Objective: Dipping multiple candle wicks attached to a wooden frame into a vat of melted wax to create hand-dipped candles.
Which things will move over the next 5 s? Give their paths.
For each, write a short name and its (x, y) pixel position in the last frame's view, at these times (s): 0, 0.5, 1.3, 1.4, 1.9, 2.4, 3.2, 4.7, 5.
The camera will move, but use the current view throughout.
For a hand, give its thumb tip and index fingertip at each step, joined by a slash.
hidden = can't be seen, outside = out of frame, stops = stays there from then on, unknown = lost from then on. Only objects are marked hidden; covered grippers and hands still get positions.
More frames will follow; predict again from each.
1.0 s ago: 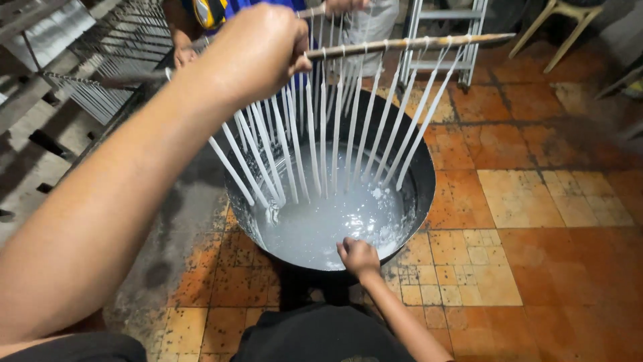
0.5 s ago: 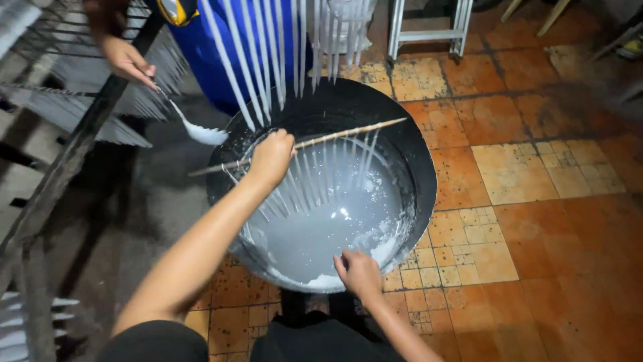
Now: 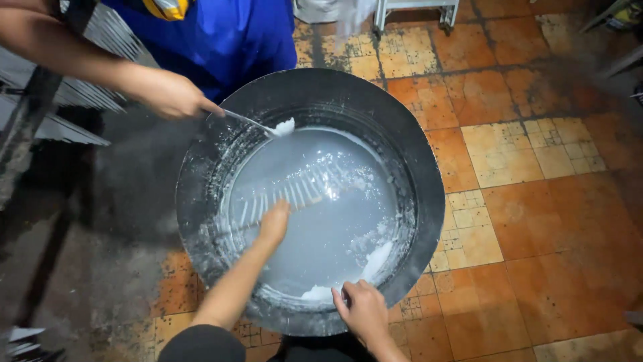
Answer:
wooden stick with hanging candle wicks: (286, 208) (307, 237) (314, 223) (313, 223) (309, 227) (300, 201) (281, 218) (287, 216) (286, 215)
left hand: (284, 213)/(286, 209) (293, 245)/(300, 241) (307, 229)/(301, 227) (306, 228)/(300, 225) (301, 239)/(287, 237) (276, 208)/(264, 217) (261, 234)/(241, 234) (268, 230)/(255, 225) (270, 231)/(254, 222)
right hand: (334, 291)/(348, 304) (334, 290)/(348, 304) (335, 293)/(349, 306) (336, 294)/(349, 305) (335, 294)/(344, 297) (338, 287)/(350, 302) (440, 239)/(442, 232) (419, 213)/(438, 198) (419, 212)/(442, 197)

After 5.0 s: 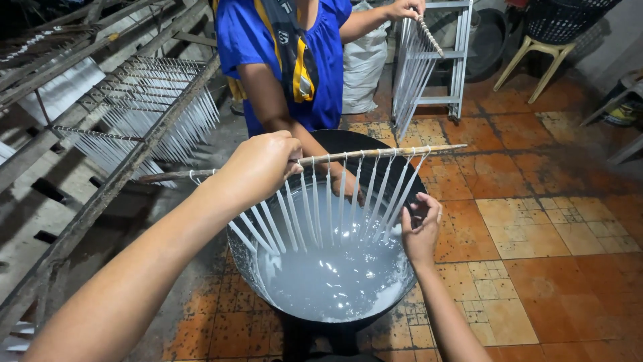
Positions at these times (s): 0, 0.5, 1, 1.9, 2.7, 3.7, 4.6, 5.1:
wooden stick with hanging candle wicks: (309, 162) (308, 162) (313, 163) (331, 169) (337, 146) (364, 128) (344, 146) (330, 199)
left hand: (300, 170)/(292, 164) (305, 170)/(295, 166) (300, 171)/(295, 168) (319, 176)/(310, 175) (314, 160)/(311, 148) (348, 144)/(351, 138) (332, 156)/(328, 163) (329, 205)/(321, 202)
right hand: (405, 210)/(420, 197) (437, 153)/(436, 140) (400, 164)/(393, 147) (377, 176)/(374, 157) (403, 149)/(403, 139) (416, 130)/(418, 118) (454, 161)/(475, 127) (377, 284)/(376, 287)

